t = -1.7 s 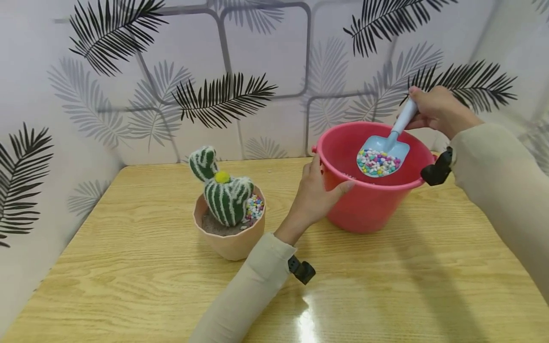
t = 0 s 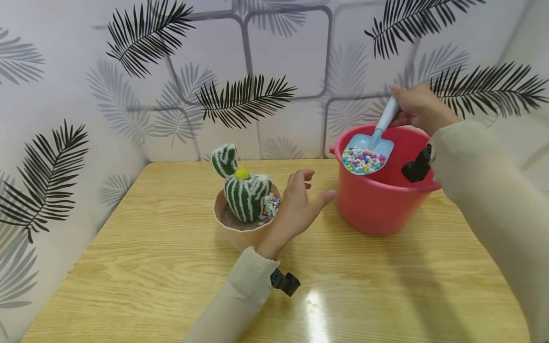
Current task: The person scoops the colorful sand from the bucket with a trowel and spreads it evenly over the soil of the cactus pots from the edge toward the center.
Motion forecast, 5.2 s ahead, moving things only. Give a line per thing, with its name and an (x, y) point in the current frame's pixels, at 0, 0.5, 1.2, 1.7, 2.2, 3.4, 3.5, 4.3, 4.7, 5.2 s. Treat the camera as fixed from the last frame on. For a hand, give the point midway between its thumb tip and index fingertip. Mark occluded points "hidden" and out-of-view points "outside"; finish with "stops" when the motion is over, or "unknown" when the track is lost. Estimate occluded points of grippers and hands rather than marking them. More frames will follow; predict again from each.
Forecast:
light blue plastic trowel: (374, 143) (356, 144) (336, 147) (323, 148) (310, 154) (297, 169) (295, 170) stops
left hand: (321, 180) (316, 185) (305, 196) (291, 206) (277, 213) (228, 211) (228, 210) (232, 205) stops
right hand: (387, 98) (367, 99) (347, 103) (332, 105) (319, 112) (308, 123) (306, 124) (304, 127) stops

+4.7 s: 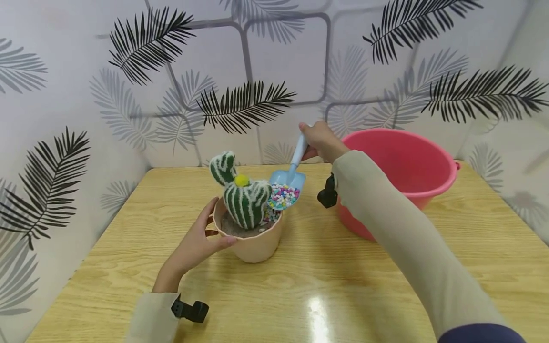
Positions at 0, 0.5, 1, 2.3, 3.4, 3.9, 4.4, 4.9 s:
light blue plastic trowel: (291, 175) (291, 175) (291, 175) (290, 174) (287, 171) (284, 168) (287, 162) (286, 157)
left hand: (233, 212) (234, 213) (240, 214) (236, 211) (241, 216) (243, 215) (245, 215) (249, 216)
right hand: (302, 132) (301, 133) (303, 131) (305, 128) (302, 126) (295, 122) (295, 117) (294, 109)

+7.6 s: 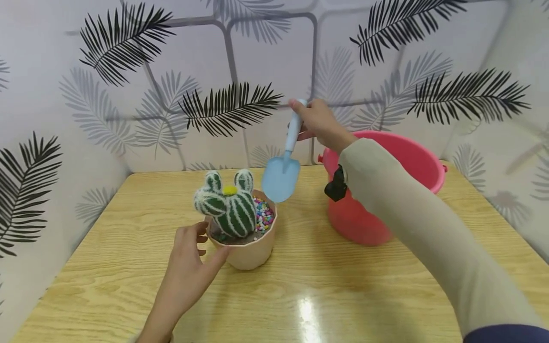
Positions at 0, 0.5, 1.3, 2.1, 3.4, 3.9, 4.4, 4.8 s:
light blue plastic trowel: (286, 163) (300, 156) (332, 147) (372, 137) (397, 160) (398, 167) (392, 168) (392, 169)
left hand: (226, 228) (238, 236) (272, 235) (292, 232) (318, 207) (323, 196) (335, 188) (342, 184)
right hand: (293, 113) (307, 107) (342, 95) (384, 83) (400, 112) (399, 120) (393, 123) (386, 128)

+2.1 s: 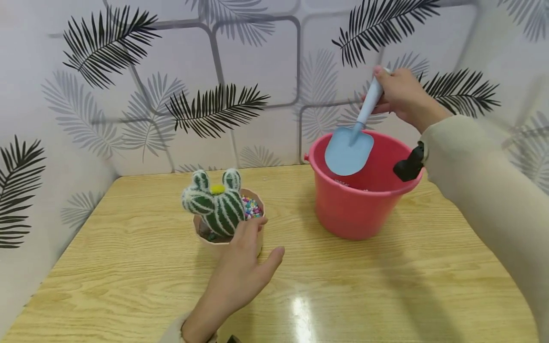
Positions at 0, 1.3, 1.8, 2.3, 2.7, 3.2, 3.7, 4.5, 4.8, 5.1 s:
light blue plastic trowel: (354, 135) (379, 157) (380, 163) (375, 165) (375, 166) (368, 168) (366, 170) (360, 166) stops
left hand: (278, 228) (303, 203) (309, 193) (320, 185) (327, 180) (330, 177) (330, 173) (329, 170) unknown
right hand: (364, 84) (380, 111) (380, 119) (374, 122) (368, 127) (363, 134) (361, 134) (359, 133) (355, 134) (351, 139)

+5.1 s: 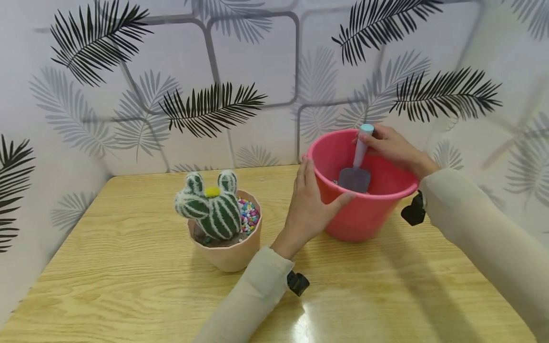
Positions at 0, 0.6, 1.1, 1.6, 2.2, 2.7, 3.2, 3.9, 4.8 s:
light blue plastic trowel: (356, 170) (352, 174) (352, 179) (357, 183) (361, 183) (370, 176) (375, 171) (383, 166) (380, 154)
right hand: (351, 139) (349, 144) (350, 144) (351, 146) (353, 145) (361, 137) (374, 132) (383, 125) (379, 116)

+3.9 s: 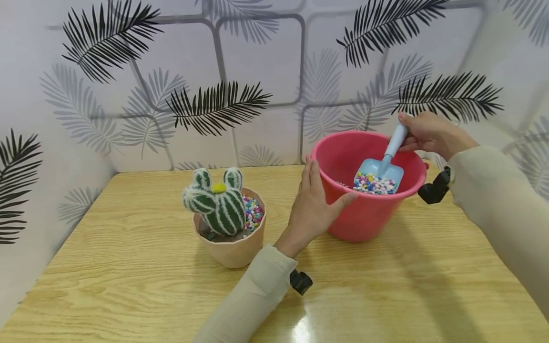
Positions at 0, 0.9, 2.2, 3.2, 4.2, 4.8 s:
light blue plastic trowel: (384, 166) (382, 154) (345, 153) (319, 155) (285, 168) (277, 174)
left hand: (331, 174) (323, 180) (299, 185) (279, 193) (255, 210) (232, 223)
right hand: (385, 126) (382, 117) (344, 116) (319, 115) (288, 128) (282, 133)

